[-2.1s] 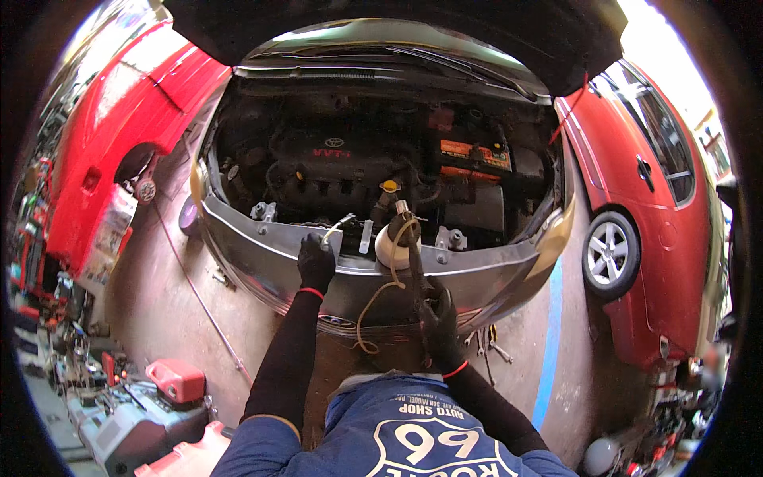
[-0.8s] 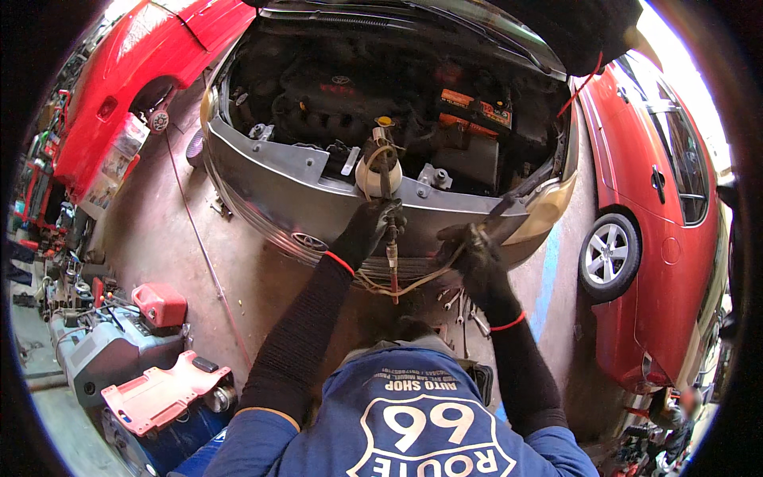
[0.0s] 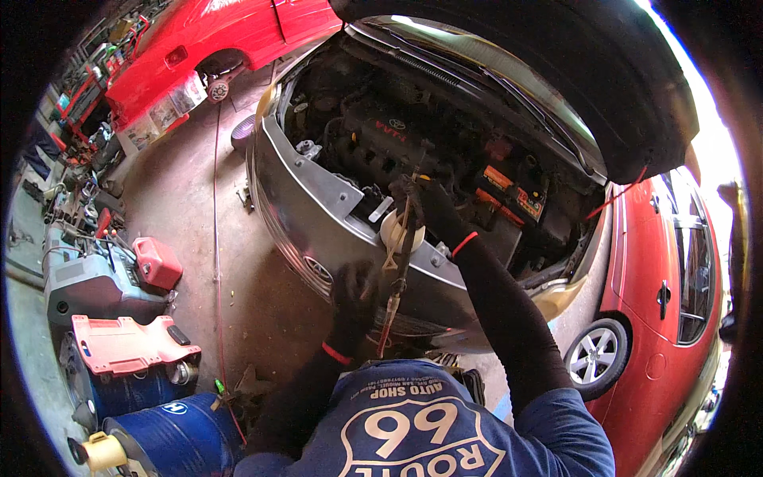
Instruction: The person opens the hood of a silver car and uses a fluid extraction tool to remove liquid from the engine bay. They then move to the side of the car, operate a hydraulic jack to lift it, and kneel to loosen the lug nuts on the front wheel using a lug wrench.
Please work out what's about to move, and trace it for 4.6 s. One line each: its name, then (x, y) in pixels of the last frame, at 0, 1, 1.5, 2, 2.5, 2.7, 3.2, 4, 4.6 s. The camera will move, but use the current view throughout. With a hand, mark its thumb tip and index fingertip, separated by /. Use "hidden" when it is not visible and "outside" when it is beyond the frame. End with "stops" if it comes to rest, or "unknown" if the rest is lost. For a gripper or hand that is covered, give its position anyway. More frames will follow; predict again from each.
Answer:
fluid extractor with white canister and yellowish tube: (402, 231) (419, 223) (407, 227) (404, 228) stops
left hand: (389, 290)/(382, 276) (398, 267)/(389, 256) (363, 288)/(365, 267) (371, 268)/(373, 253) (379, 268)/(370, 258) (387, 265)/(379, 266) (386, 262)/(379, 262) (380, 273)/(366, 261) (376, 277)/(364, 267)
right hand: (406, 198)/(403, 186) (684, 177)/(687, 167) (660, 269)/(661, 270) (574, 202)/(576, 202) (549, 177)/(549, 180) (544, 176)/(545, 179) stops

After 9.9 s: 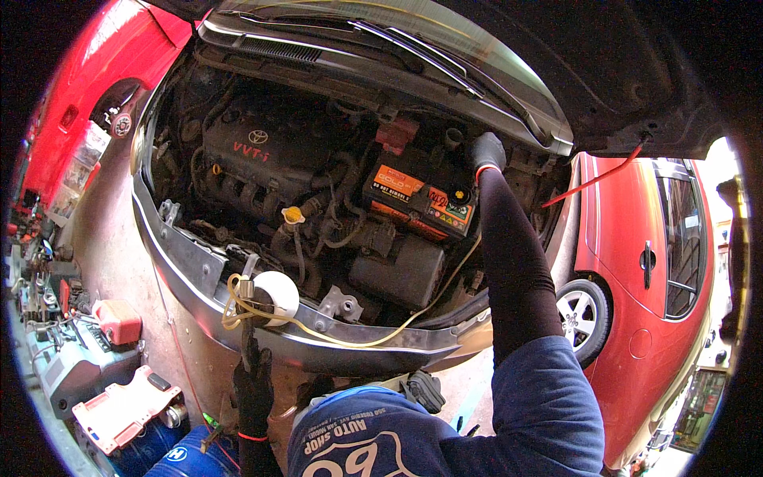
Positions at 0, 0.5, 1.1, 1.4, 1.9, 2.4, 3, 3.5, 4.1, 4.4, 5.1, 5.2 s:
fluid extractor with white canister and yellowish tube: (273, 298) (273, 298) (272, 297) (272, 297) (272, 297) (271, 297) (272, 297) (273, 297) (269, 309) (278, 299) (255, 272) (247, 255)
left hand: (266, 361)/(257, 342) (265, 363)/(263, 348) (265, 362)/(264, 349) (265, 363)/(263, 348) (265, 362)/(266, 348) (268, 355)/(256, 338) (268, 356)/(265, 347) (265, 351)/(256, 343) (234, 328)/(227, 314) (278, 282)/(285, 272) (216, 210)/(235, 196) (172, 162)/(195, 155)
right hand: (476, 142)/(480, 144) (479, 141)/(481, 143) (479, 142)/(479, 144) (479, 141)/(479, 143) (478, 140)/(479, 142) (477, 140)/(478, 142) (465, 143)/(471, 141) (408, 280)/(399, 266) (275, 367)/(276, 366) (277, 364)/(284, 355) (269, 362)/(281, 355) (284, 351)/(286, 339)

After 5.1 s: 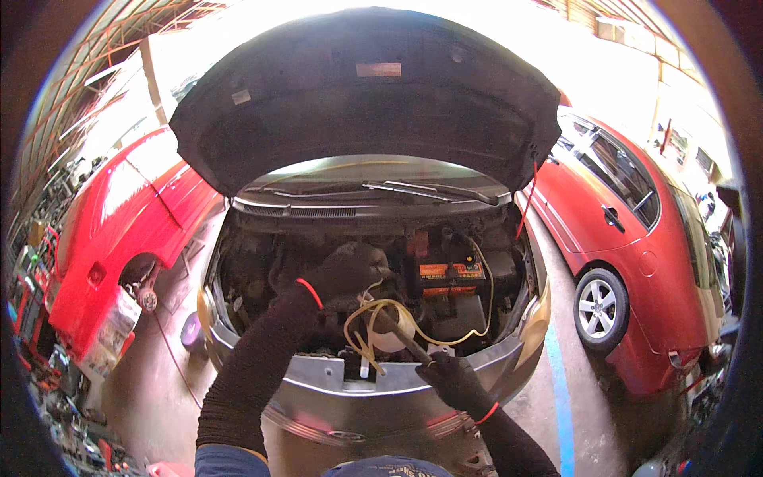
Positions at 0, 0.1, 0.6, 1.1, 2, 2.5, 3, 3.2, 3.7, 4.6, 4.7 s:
fluid extractor with white canister and yellowish tube: (391, 328) (388, 314) (378, 198) (376, 150) (355, 146) (346, 142) (336, 150) (328, 149) (328, 149) hidden hidden
left hand: (379, 277)/(383, 272) (361, 249)/(367, 249) (346, 115)/(356, 105) (339, 73)/(343, 61) (338, 48)/(344, 32) (217, 225)/(214, 206) outside outside (195, 459)/(194, 460) (139, 403)/(141, 408) (140, 383)/(141, 384)
right hand: (423, 378)/(428, 369) (430, 362)/(429, 352) (403, 236)/(405, 225) (392, 170)/(387, 158) (361, 150)/(363, 149) (366, 159)/(370, 154) (386, 177)/(390, 161) (361, 241)/(361, 217) (225, 422)/(231, 409) (187, 328)/(196, 330) (193, 334)/(201, 338)

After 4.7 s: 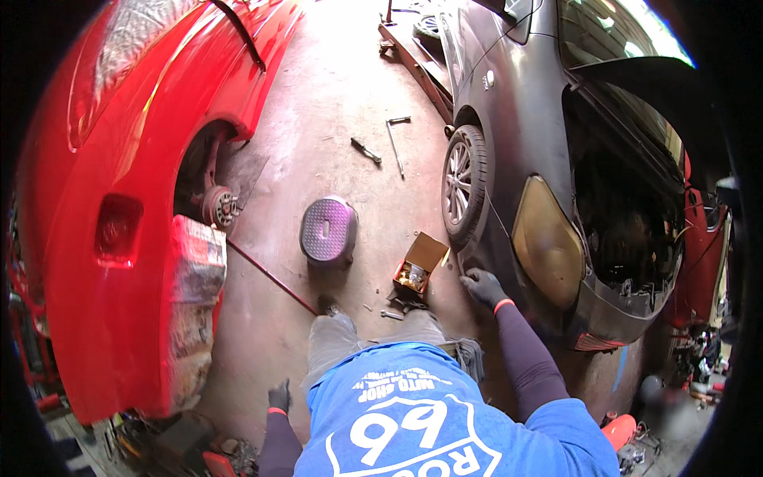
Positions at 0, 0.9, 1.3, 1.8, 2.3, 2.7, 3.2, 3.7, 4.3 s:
red hydraulic floor jack with T-handle: (411, 57) (411, 57) (411, 57) (411, 57) (411, 57) outside outside outside outside
left hand: (287, 382)/(286, 381) (253, 156)/(252, 165) (275, 114)/(272, 114) outside outside outside outside outside outside
right hand: (461, 281)/(467, 279) (431, 133)/(435, 137) (399, 77)/(410, 86) (401, 8)/(405, 13) outside outside outside outside outside

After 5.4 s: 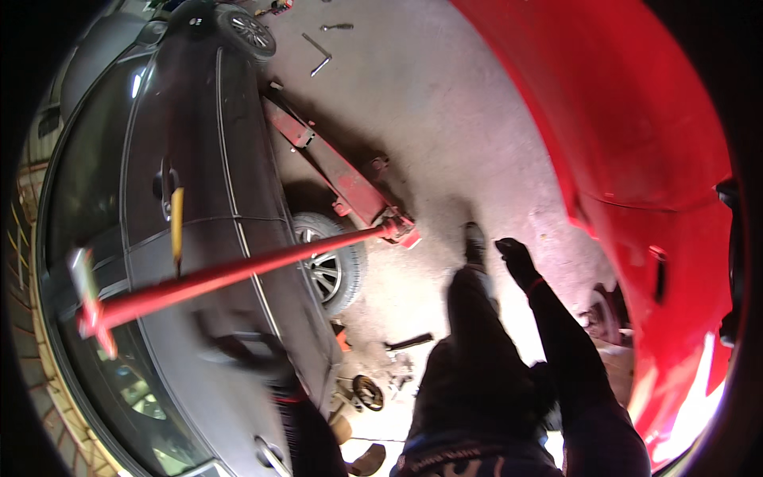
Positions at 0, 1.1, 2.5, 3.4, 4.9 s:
red hydraulic floor jack with T-handle: (355, 191) (355, 191) (301, 236) (317, 257) (350, 193)
left hand: (247, 305)/(210, 311) (420, 230)/(415, 228) (130, 352)/(98, 348) (125, 330)/(121, 328) (517, 425)/(526, 418)
right hand: (498, 250)/(494, 248) (521, 288)/(521, 286) (282, 160)/(274, 173) (129, 133)/(131, 158) (134, 114)/(124, 111)

